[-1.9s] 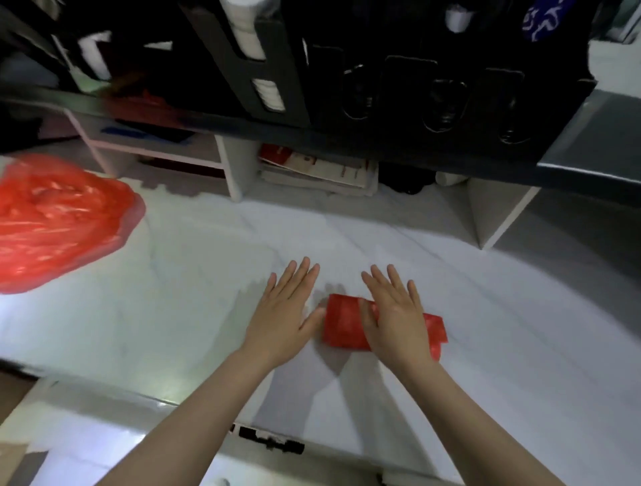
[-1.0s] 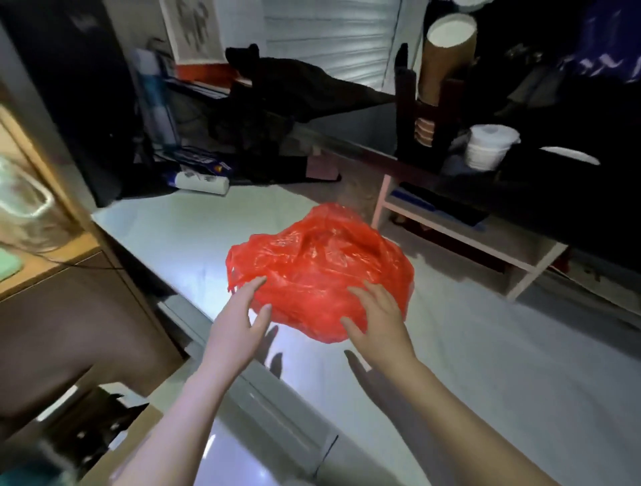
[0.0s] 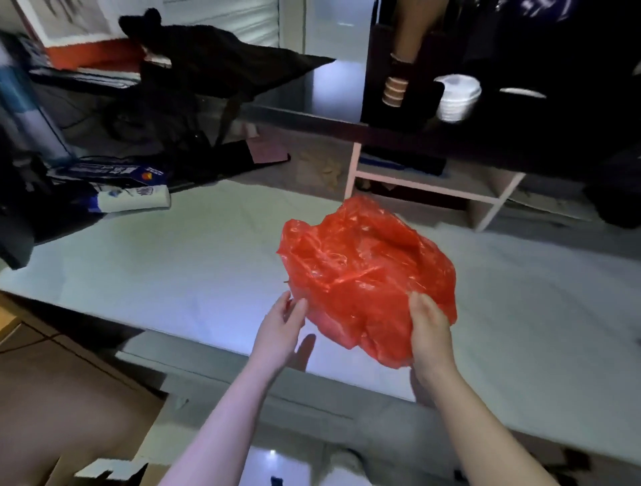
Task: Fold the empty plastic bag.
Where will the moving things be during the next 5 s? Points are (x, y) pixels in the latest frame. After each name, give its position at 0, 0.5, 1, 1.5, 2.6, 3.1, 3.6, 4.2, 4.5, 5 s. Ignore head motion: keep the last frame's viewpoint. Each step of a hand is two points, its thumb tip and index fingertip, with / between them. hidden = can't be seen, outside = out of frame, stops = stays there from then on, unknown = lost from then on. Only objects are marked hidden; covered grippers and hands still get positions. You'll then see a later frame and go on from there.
large red plastic bag: (369, 279) (442, 293) (540, 291) (583, 288) (476, 252) (488, 295) (523, 296) (491, 255) (489, 259) (484, 257)
left hand: (309, 302)/(310, 292) (430, 313)/(436, 311) (597, 333)/outside outside/(624, 324) (450, 313)/(479, 308) (411, 313)/(421, 306) (488, 307)/(476, 298) (558, 273)/(527, 225) (465, 269)/(471, 261) (392, 271)/(399, 259)
right hand: (408, 291)/(395, 293) (469, 314)/(491, 270) (624, 345)/(615, 333) outside (632, 248)/outside outside outside/(640, 326) outside/(605, 288) outside/(628, 298) outside

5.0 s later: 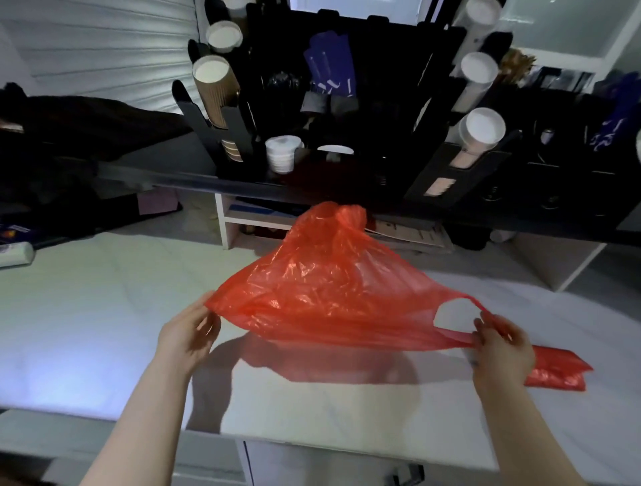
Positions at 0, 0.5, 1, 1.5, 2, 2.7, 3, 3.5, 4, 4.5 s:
large red plastic bag: (335, 286) (330, 320) (328, 318) (316, 337) (308, 340) (264, 347) (269, 354) (295, 351) (279, 339) (292, 347)
left hand: (218, 306)/(219, 295) (213, 329)/(219, 327) (226, 350)/(233, 350) (199, 362)/(202, 370) (248, 347)/(245, 328) (236, 297)/(234, 288) (262, 306)/(250, 288) (269, 308)/(271, 310) (227, 288)/(234, 284) (264, 291)/(269, 290)
right hand: (479, 324)/(490, 317) (471, 366)/(466, 359) (385, 356)/(389, 357) (396, 364)/(403, 364) (340, 321)/(344, 282) (305, 301)/(313, 291) (313, 324)/(317, 322) (328, 285)/(340, 256) (320, 275)/(318, 269) (309, 277)/(316, 270)

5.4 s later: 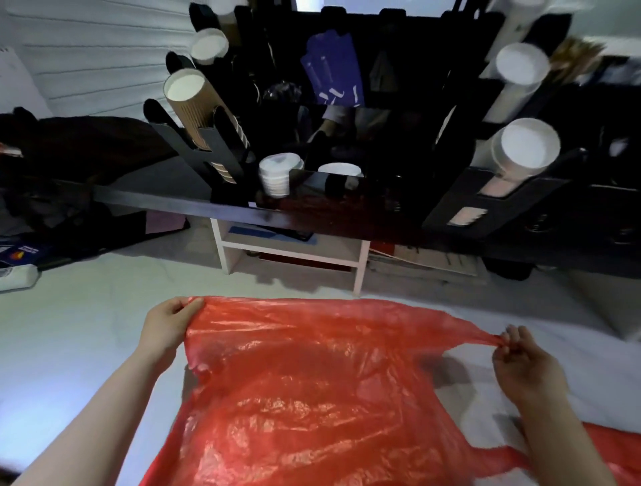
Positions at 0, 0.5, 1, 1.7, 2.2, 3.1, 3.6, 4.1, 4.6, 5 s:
large red plastic bag: (316, 396) (333, 392) (351, 405) (355, 400) (343, 408) (356, 391) (355, 385) (373, 395) (385, 402) (383, 406)
left hand: (201, 298)/(204, 310) (223, 296)/(236, 306) (233, 286)/(236, 311) (245, 278)/(244, 305) (230, 306)/(240, 300) (259, 403)/(242, 371) (267, 413)/(247, 374) (279, 427)/(272, 382) (282, 430)/(271, 383) (284, 435)/(269, 382)
right hand: (501, 334)/(520, 324) (525, 326)/(517, 334) (548, 351)/(538, 340) (420, 328)/(427, 306) (404, 340)/(414, 344) (274, 337)/(278, 306) (272, 324)/(280, 294) (391, 336)/(394, 311) (431, 353)/(437, 325) (458, 396)/(441, 366)

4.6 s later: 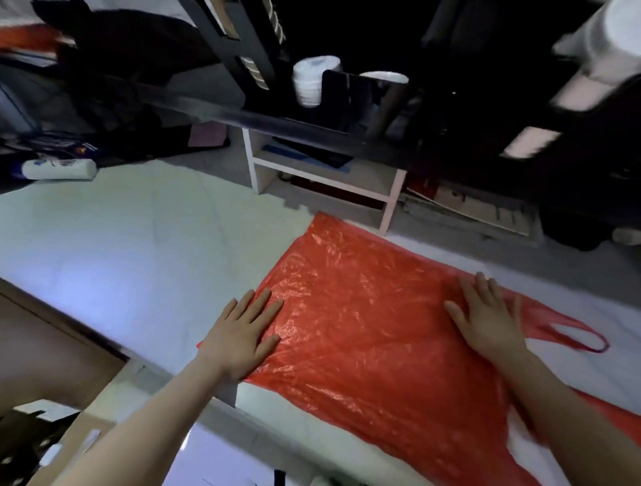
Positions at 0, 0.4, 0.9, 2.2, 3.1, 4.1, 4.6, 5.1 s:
large red plastic bag: (386, 336) (382, 338) (379, 342) (376, 356) (393, 336) (390, 350) (389, 356) (414, 373)
left hand: (279, 335)/(278, 295) (280, 339)/(277, 294) (278, 330)/(278, 293) (274, 333)/(281, 294) (298, 362)/(314, 342) (298, 418)/(311, 340) (292, 425)/(309, 344) (275, 430)/(288, 350)
right hand: (448, 301)/(463, 277) (461, 339)/(453, 312) outside (431, 459)/(441, 429) (340, 423)/(355, 398) outside (412, 478)/(450, 419) outside

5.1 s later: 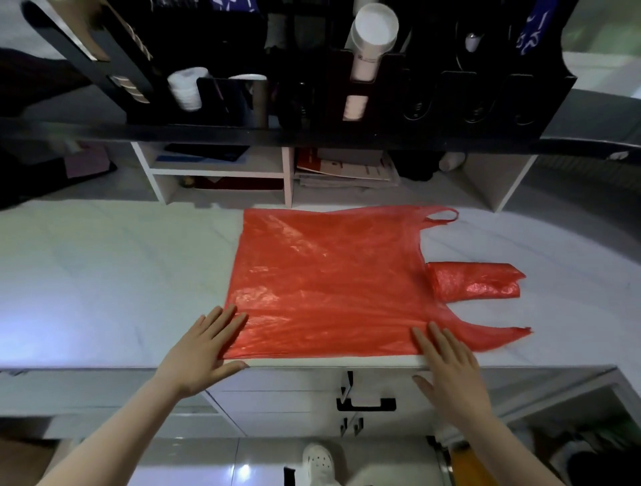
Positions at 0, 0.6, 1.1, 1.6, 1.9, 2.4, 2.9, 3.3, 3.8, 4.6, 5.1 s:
large red plastic bag: (335, 283) (327, 295) (315, 292) (296, 270) (299, 248) (287, 251) (286, 268) (285, 267) (290, 263) (293, 259) (299, 265)
left hand: (248, 363)/(239, 309) (201, 368)/(218, 344) (197, 324)/(186, 347) (188, 305)/(195, 309) (168, 287)/(183, 291) (146, 253)/(153, 270) (181, 287)/(185, 295) (189, 279)/(179, 285) (185, 279)/(181, 283) (215, 254)/(202, 232) (240, 256)/(231, 237)
right hand: (407, 372)/(423, 323) (436, 371)/(431, 352) (421, 354)/(430, 359) (401, 313)/(410, 325) (393, 289)/(420, 252) (363, 253)/(374, 271) (363, 254)/(373, 268) (366, 258)/(371, 259) (373, 264)/(378, 267) (373, 270)/(381, 258) (385, 275)/(393, 271)

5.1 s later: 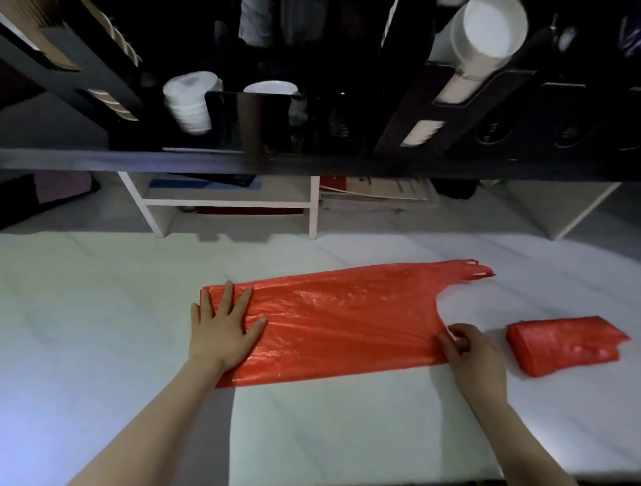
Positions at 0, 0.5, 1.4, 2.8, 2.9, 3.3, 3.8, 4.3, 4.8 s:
large red plastic bag: (335, 323) (334, 326) (333, 318) (372, 316) (370, 324) (394, 336) (403, 350) (415, 344) (419, 335)
left hand: (263, 317)/(247, 284) (238, 305)/(227, 286) (254, 311)/(239, 284) (298, 335)/(285, 310) (301, 343)/(281, 321) (316, 374)/(308, 357) (338, 417)/(350, 394) (345, 464)/(362, 393) (343, 382)/(342, 388)
right hand: (441, 335)/(450, 328) (439, 329)/(450, 334) (293, 324)/(295, 287) (394, 361)/(400, 332) (370, 383)/(374, 349) (400, 393)/(412, 357) outside/(408, 430) (441, 471)/(426, 434) (443, 444)/(450, 455)

